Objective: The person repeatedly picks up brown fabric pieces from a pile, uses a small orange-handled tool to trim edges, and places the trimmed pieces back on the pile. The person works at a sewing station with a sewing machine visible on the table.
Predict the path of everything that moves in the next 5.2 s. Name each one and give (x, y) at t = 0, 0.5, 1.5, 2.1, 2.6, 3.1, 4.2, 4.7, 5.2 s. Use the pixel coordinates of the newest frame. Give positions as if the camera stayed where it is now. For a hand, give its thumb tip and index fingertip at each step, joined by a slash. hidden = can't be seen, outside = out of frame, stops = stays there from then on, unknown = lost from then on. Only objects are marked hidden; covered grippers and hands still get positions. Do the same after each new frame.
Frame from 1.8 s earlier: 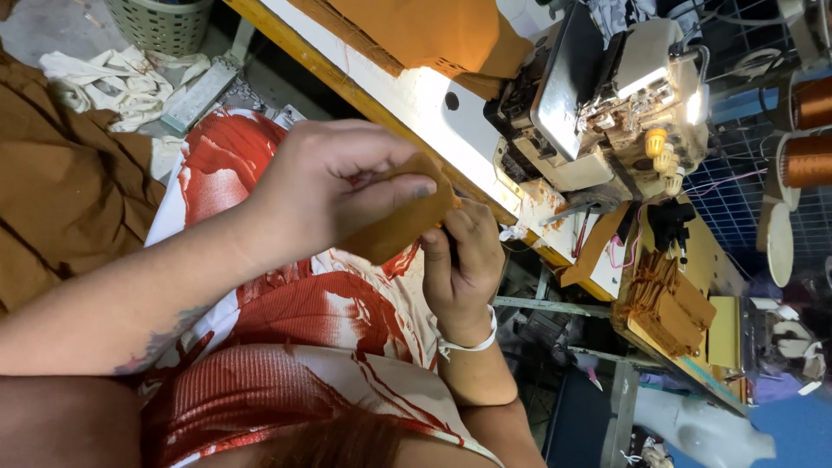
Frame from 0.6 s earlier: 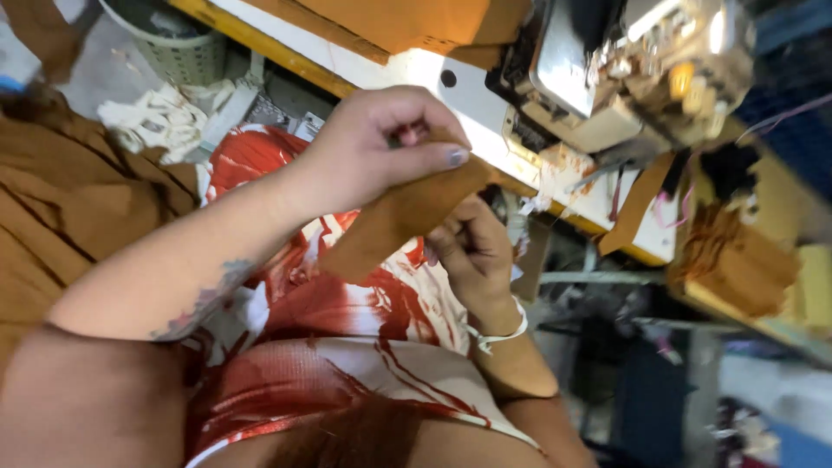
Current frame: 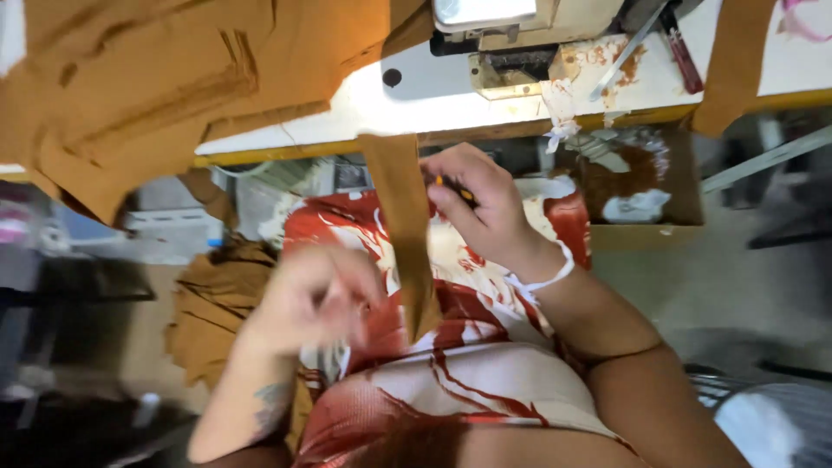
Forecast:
brown fabric strip: (404, 227) (450, 213) (407, 196) (251, 126) outside (105, 73) (120, 83) (152, 87) (152, 87)
small orange-and-black-handled screwdriver: (451, 187) (478, 205) (435, 187) (263, 93) outside hidden (219, 18) (234, 53) (191, 50)
left hand: (367, 299)/(368, 275) (409, 176)/(403, 162) (370, 172)/(372, 165) (322, 207)/(306, 182) (176, 214)/(187, 198) (130, 170)/(109, 158) (39, 122)/(50, 138) (74, 119)/(70, 141) (112, 155)/(121, 139)
right hand: (429, 188)/(423, 168) (468, 205)/(456, 188) (446, 186)/(442, 180) (212, 102)/(237, 108) outside unknown

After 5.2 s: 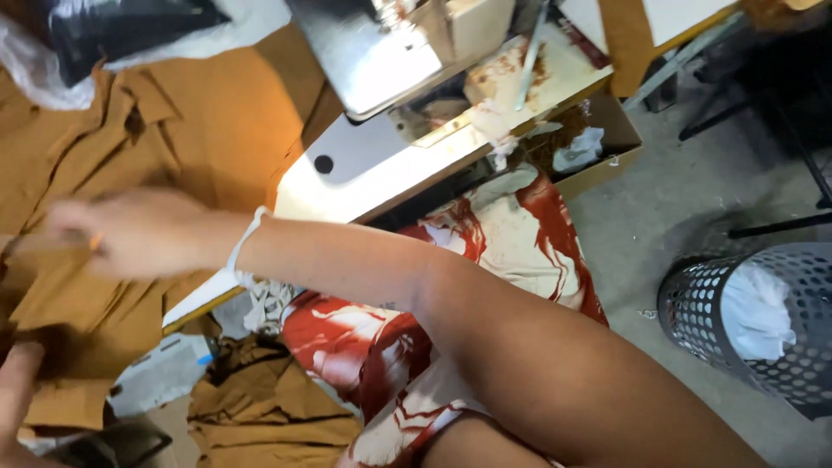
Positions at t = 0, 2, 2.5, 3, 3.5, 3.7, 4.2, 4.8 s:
brown fabric strip: (628, 34) (628, 34) (651, 30) (577, 240) (457, 291) (459, 300) (375, 230) (397, 108)
small orange-and-black-handled screwdriver: (88, 242) hidden (711, 124) (693, 224) (563, 247) (554, 230) (500, 187) (552, 163)
left hand: (53, 367)/(54, 341) outside (594, 144)/(601, 121) (568, 242)/(562, 241) (427, 305)/(432, 294) (433, 316)/(439, 309) (291, 276)/(299, 279) (393, 151)/(398, 108)
right hand: (98, 265)/(61, 245) outside (680, 102)/(679, 101) (622, 264)/(611, 213) (505, 269)/(510, 267) (497, 261)/(494, 244) (453, 217)/(459, 203) (421, 128)/(415, 120)

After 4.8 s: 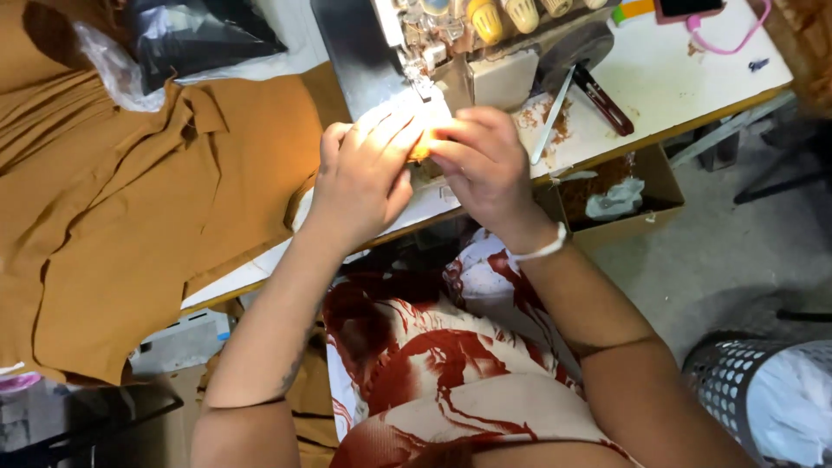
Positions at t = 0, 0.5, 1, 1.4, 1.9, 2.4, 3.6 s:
brown fabric strip: (419, 130) (426, 125) (416, 128) (415, 131) (426, 124) (425, 122) (429, 104)
small orange-and-black-handled screwdriver: (568, 202) (603, 194) (598, 193) (507, 183) (495, 137) (491, 136) (502, 162)
left hand: (407, 169)/(418, 131) (415, 174)/(426, 121) (416, 168)/(412, 132) (410, 158)/(400, 143) (418, 157)/(420, 136) (419, 153)/(425, 130) (427, 121)/(420, 108)
right hand: (433, 152)/(428, 144) (607, 170)/(646, 138) (615, 164)/(627, 155) (502, 132)/(485, 139) (446, 134)/(455, 145) (446, 137)/(452, 144) (477, 141)/(466, 138)

